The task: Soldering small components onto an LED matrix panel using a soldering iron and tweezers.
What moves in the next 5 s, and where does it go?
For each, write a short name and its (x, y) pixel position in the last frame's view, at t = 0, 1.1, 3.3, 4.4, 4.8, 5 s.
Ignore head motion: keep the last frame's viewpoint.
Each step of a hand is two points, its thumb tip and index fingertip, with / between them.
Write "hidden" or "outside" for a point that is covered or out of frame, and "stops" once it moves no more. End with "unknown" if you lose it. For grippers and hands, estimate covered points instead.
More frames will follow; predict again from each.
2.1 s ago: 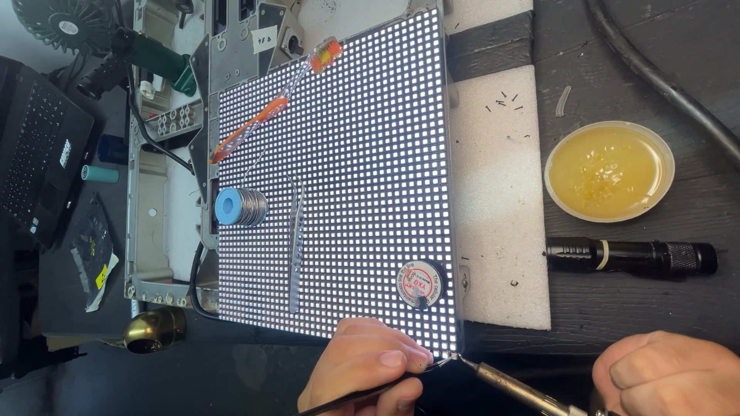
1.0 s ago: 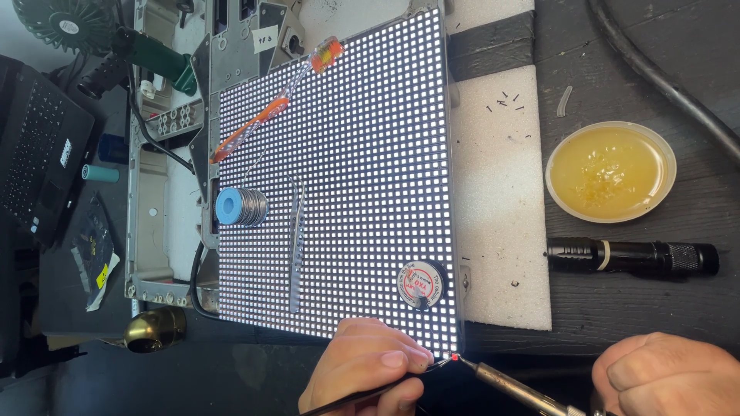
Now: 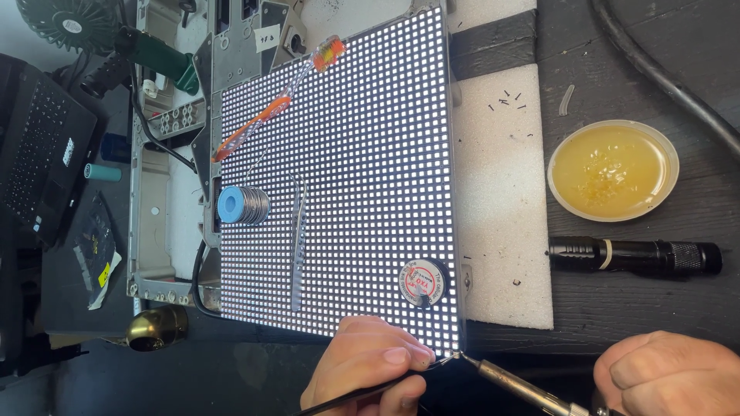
soldering iron: (580, 409) (579, 409) hidden hidden (626, 404) (627, 404)
black curved tweezers: (373, 389) (374, 389) (369, 390) (376, 390) (382, 387) (391, 393)
left hand: (415, 374)/(400, 354) (416, 375)/(401, 355) (411, 382)/(399, 356) (405, 382)/(394, 363) (386, 408)/(360, 383) (366, 408)/(343, 389)

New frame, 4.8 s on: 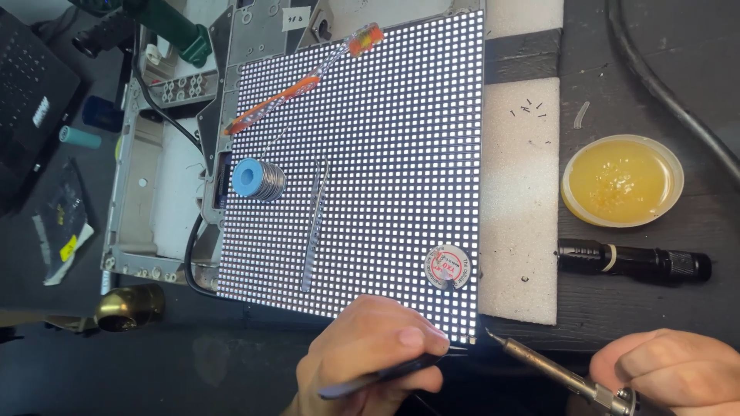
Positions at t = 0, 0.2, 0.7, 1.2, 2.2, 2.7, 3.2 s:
soldering iron: (613, 400) (617, 399) (599, 395) (600, 391) (602, 401) (451, 360) (385, 342)
black curved tweezers: (387, 373) (389, 381) (393, 389) (398, 386) (334, 364) (277, 229) (278, 247)
left hand: (438, 374)/(417, 346) (419, 373)/(400, 351) (396, 358)/(366, 349) (382, 347)/(357, 344) (296, 407)/(290, 375) (218, 314)/(185, 280) outside
right hand: (614, 415)/(601, 397) outside/(587, 384) (588, 409)/outside (598, 393)/(602, 400) outside unknown

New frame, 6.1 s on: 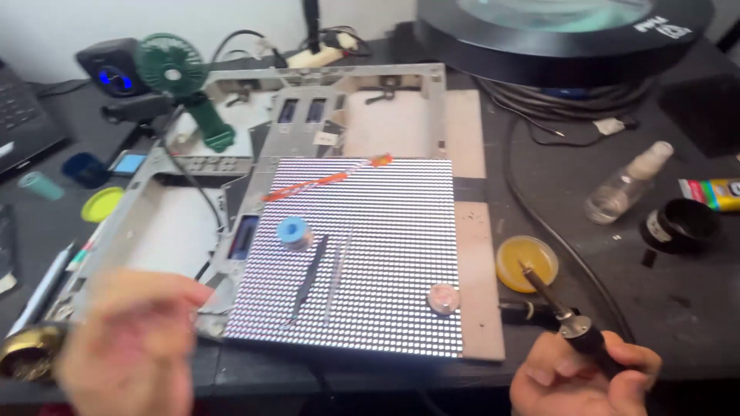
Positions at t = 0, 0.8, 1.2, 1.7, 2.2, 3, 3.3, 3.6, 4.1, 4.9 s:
soldering iron: (577, 329) (565, 335) (559, 337) (557, 335) (555, 336) (552, 335) stops
thin piece of solder wire: hidden hidden hidden (475, 303) (470, 298) (469, 296) (468, 296) stops
left hand: (164, 306)/(182, 295) (474, 300)/(465, 292) (467, 303)/(466, 298) (473, 303)/(458, 309) (474, 301)/(457, 314) (470, 305)/(455, 322) (469, 303)/(455, 321) (469, 301)/(455, 323) (467, 299)/(451, 323) (464, 294)/(447, 323)
right hand: (638, 375)/(621, 374) (629, 343)/(601, 339) (617, 335)/(588, 330) (614, 332)/(586, 326) (612, 333)/(582, 328) (607, 332)/(578, 328) stops

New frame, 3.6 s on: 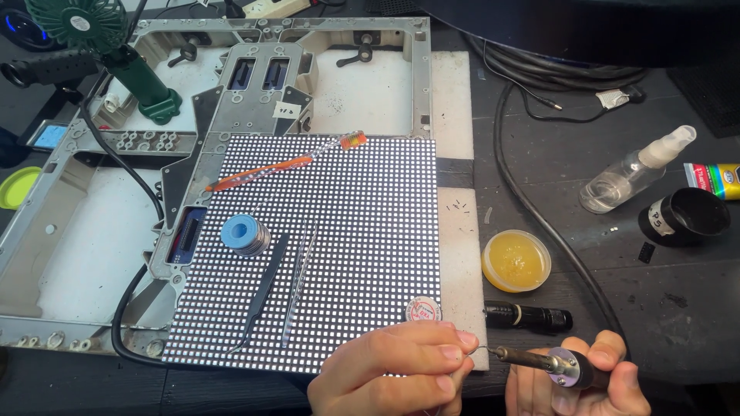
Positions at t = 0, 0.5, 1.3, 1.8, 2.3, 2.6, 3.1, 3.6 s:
soldering iron: (561, 366) (560, 367) (558, 367) (558, 366) (556, 368) (557, 370) (669, 386) (710, 387)
left hand: (473, 361)/(453, 392) (470, 360)/(447, 393) (466, 352)/(442, 393) (464, 353)/(445, 393) (463, 356)/(441, 391) (458, 360)/(439, 381) (513, 344)/(515, 350) (519, 253)/(536, 265)
right hand: (626, 364)/(595, 364) (628, 365)/(595, 365) (625, 364)/(592, 364) (626, 365)/(592, 365) (623, 367)/(590, 367) (626, 369)/(593, 369) outside outside

